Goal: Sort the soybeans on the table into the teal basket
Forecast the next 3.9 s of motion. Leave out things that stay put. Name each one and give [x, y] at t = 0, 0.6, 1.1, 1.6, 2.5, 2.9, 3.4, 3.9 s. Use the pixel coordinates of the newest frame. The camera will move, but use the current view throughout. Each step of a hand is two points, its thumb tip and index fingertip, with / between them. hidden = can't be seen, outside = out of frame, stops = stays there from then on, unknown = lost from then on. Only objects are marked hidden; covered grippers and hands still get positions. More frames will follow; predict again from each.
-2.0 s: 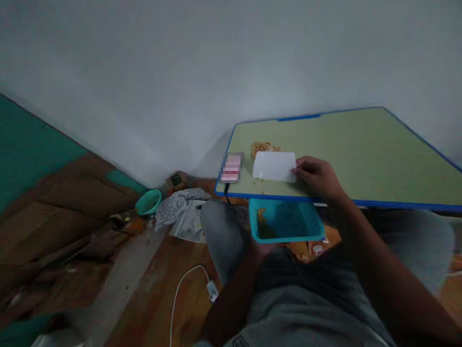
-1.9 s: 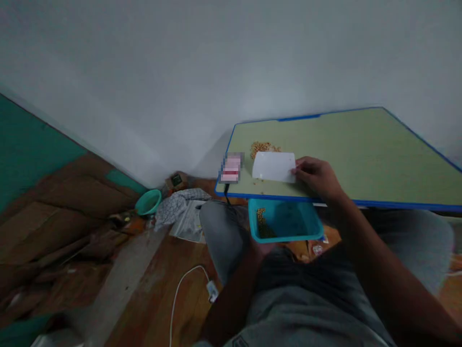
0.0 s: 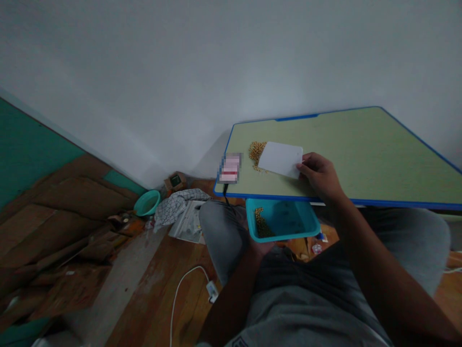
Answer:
white plastic scraper card: [281, 159] [278, 160] [276, 162] [276, 160] [276, 162] [276, 163] [271, 170] [271, 177]
right hand: [293, 166]/[299, 164] [291, 167]/[295, 164] [290, 168]/[294, 165] [292, 167]/[293, 163] [290, 167]/[294, 164] [289, 167]/[293, 166] [286, 174]/[292, 173] [285, 180]/[292, 179]

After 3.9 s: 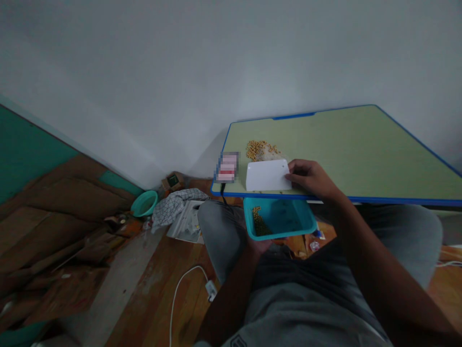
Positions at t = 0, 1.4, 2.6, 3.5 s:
white plastic scraper card: [268, 175] [268, 172] [279, 163] [289, 152]
right hand: [282, 179]/[289, 177] [282, 176]/[287, 175] [293, 171]/[299, 169] [298, 163]/[309, 162]

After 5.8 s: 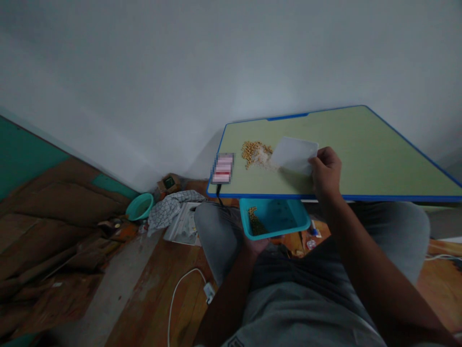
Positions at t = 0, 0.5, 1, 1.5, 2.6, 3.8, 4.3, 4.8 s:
white plastic scraper card: [295, 155] [298, 154] [296, 154] [292, 155] [292, 158] [295, 162] [296, 163] [291, 169]

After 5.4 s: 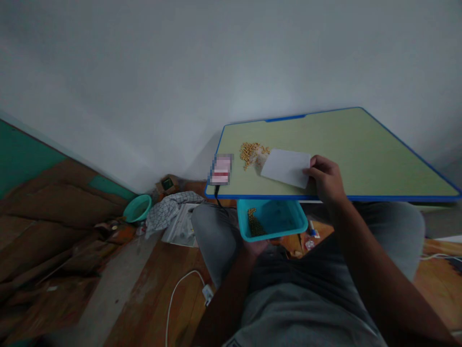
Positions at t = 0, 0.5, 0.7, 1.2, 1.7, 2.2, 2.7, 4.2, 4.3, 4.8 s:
white plastic scraper card: [287, 168] [278, 170] [285, 162] [285, 159] [281, 161] [282, 161] [280, 162] [288, 157] stops
right hand: [301, 173]/[311, 171] [292, 176]/[301, 175] [298, 170]/[306, 170] [295, 169]/[305, 169] [293, 170]/[301, 170] [294, 170]/[302, 170] [293, 170]/[301, 171] [300, 166]/[308, 167] stops

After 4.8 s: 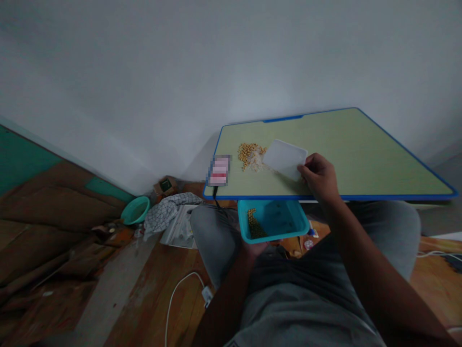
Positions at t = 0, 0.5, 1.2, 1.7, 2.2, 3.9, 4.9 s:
white plastic scraper card: [285, 158] [283, 160] [282, 162] [282, 162] [281, 163] [277, 163] [277, 161]

